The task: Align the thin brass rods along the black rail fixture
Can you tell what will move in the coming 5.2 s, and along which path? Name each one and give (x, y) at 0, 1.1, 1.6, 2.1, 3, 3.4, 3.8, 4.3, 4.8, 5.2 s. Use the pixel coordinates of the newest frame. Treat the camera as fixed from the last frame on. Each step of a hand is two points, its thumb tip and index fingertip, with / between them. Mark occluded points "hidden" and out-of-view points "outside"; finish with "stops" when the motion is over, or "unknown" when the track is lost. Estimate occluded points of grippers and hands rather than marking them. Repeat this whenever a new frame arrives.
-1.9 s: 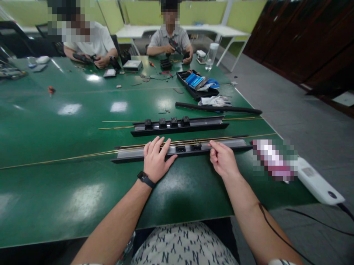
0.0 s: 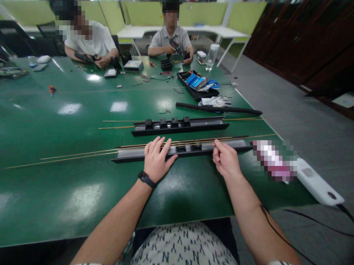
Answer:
thin brass rod: (117, 152) (119, 152) (120, 151) (122, 151) (126, 150) (128, 150) (130, 150) (131, 150) stops

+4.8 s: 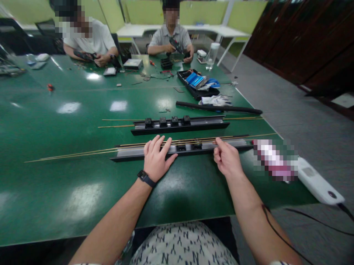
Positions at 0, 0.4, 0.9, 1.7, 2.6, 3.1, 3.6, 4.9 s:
thin brass rod: (134, 147) (133, 148) (137, 148) (140, 146) (143, 146) (145, 146) stops
right hand: (216, 137)/(215, 143) (214, 138)/(212, 143) (214, 138)/(212, 143) (215, 138)/(214, 143) (214, 139)/(212, 143) (216, 138)/(215, 143) (197, 145)/(200, 143) (195, 146)/(199, 148)

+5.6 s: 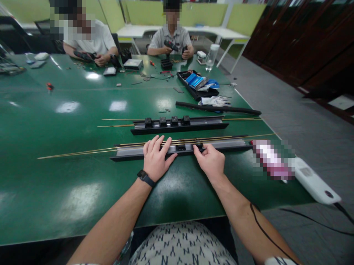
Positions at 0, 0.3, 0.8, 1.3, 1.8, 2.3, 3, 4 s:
thin brass rod: (146, 145) (146, 145) (147, 145) (151, 145) (154, 144) (156, 144) (159, 144) (161, 144)
right hand: (196, 146)/(200, 149) (196, 146)/(200, 148) (208, 138)/(206, 145) (213, 138)/(211, 143) (215, 138)/(214, 143) (214, 138)/(213, 143) (216, 138)/(215, 143) (211, 139)/(211, 144)

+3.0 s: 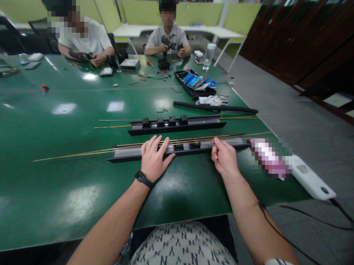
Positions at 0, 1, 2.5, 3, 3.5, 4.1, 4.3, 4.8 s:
thin brass rod: (157, 144) (158, 144) (163, 143) (166, 144) (169, 143) stops

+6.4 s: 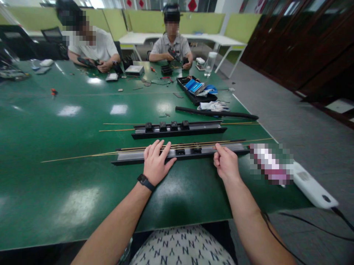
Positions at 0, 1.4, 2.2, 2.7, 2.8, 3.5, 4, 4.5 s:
thin brass rod: (181, 146) (183, 147) (183, 146) (188, 146) (189, 146) (190, 145) (195, 146) (196, 145)

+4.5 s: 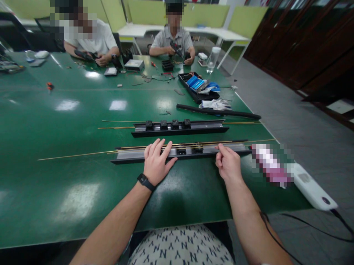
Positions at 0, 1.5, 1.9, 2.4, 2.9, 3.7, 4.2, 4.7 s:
thin brass rod: (197, 145) (208, 145) (209, 145) (213, 145) (218, 145) (223, 146) (223, 146) (230, 146)
right hand: (219, 143)/(218, 148) (224, 142)/(223, 148) (222, 142)/(219, 147) (223, 143)/(221, 147) (224, 142)/(223, 148) (224, 143)/(223, 148) (220, 143)/(218, 148) (227, 142)/(226, 147)

